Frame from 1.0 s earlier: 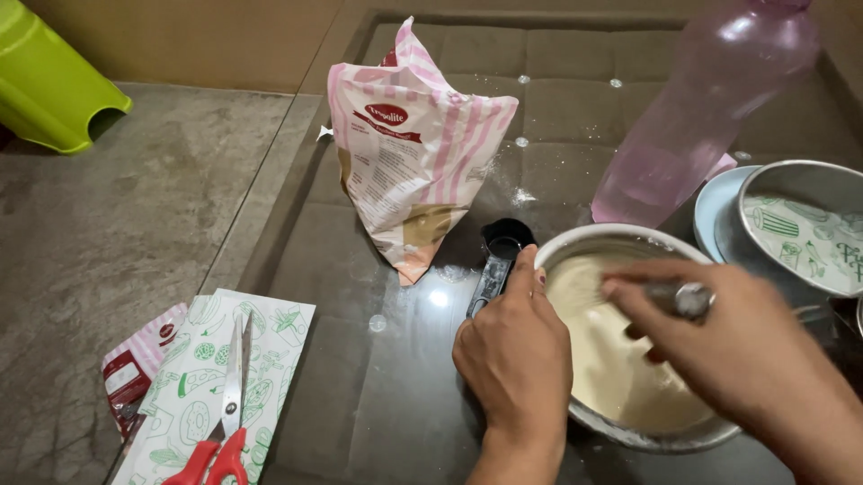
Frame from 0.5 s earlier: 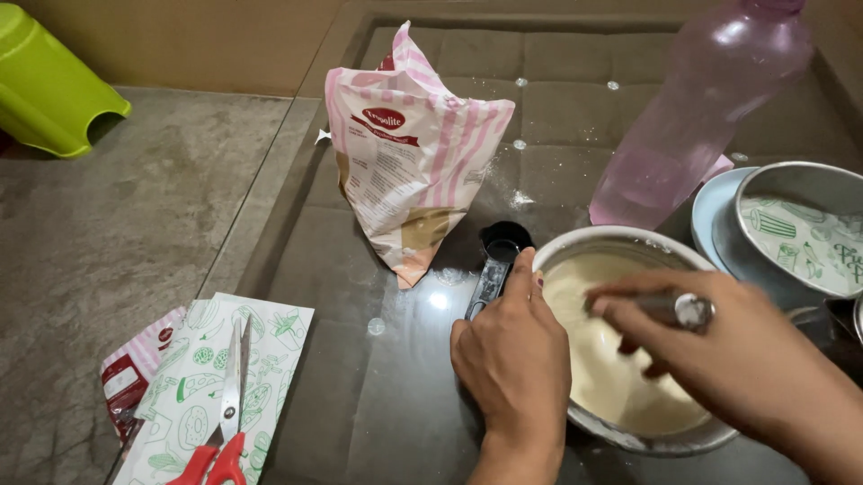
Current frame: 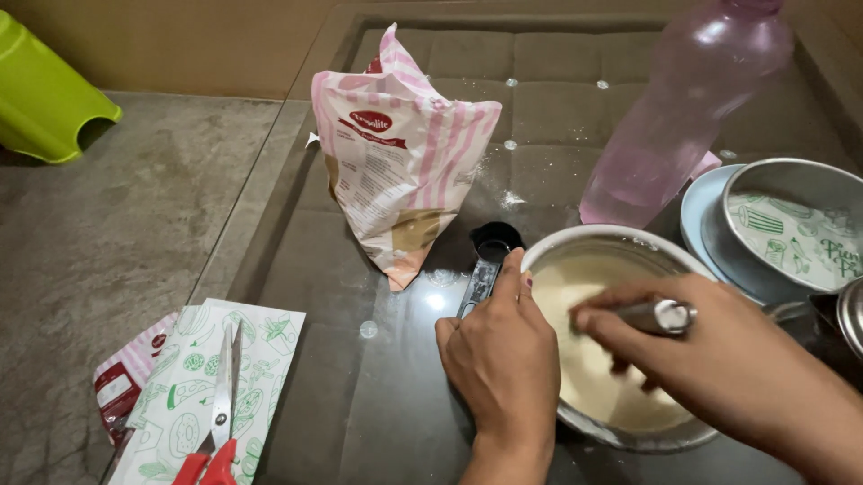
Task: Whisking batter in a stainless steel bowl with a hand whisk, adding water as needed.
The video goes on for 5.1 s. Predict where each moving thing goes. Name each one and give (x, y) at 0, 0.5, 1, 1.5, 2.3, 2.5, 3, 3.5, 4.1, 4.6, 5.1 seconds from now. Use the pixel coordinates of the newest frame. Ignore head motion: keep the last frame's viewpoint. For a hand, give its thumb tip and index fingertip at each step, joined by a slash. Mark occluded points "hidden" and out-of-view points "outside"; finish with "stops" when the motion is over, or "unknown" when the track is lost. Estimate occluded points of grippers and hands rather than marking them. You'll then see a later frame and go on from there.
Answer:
stainless steel hand whisk: (616, 318) (634, 334) (621, 340) (641, 350) (658, 286) (674, 321) (708, 344) (718, 334) (704, 283) (685, 280) (661, 282)
right hand: (604, 315)/(607, 320) (628, 306)/(628, 330) (613, 316)/(607, 326) (638, 327)/(629, 338) (643, 273)/(642, 293) (656, 277)/(673, 319) (687, 319)/(692, 330) (693, 309)/(696, 325) (678, 280)/(676, 286) (660, 278)/(656, 284) (645, 279)/(635, 287)

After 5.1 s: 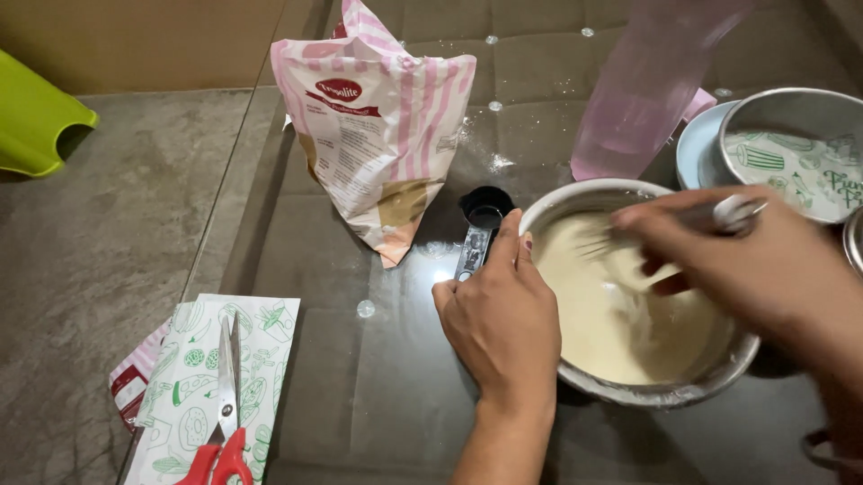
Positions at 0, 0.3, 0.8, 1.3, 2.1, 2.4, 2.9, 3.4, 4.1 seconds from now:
stainless steel hand whisk: (657, 229) (723, 258) (718, 244) (677, 235) (668, 233) (677, 254) (672, 235) (658, 238) (668, 285)
right hand: (640, 227)/(630, 238) (697, 248)/(691, 263) (695, 229)/(692, 249) (676, 215)/(654, 241) (659, 221)/(639, 248) (665, 231)/(647, 251) (670, 226)/(652, 250) (688, 227)/(665, 246) (674, 229)/(660, 254)

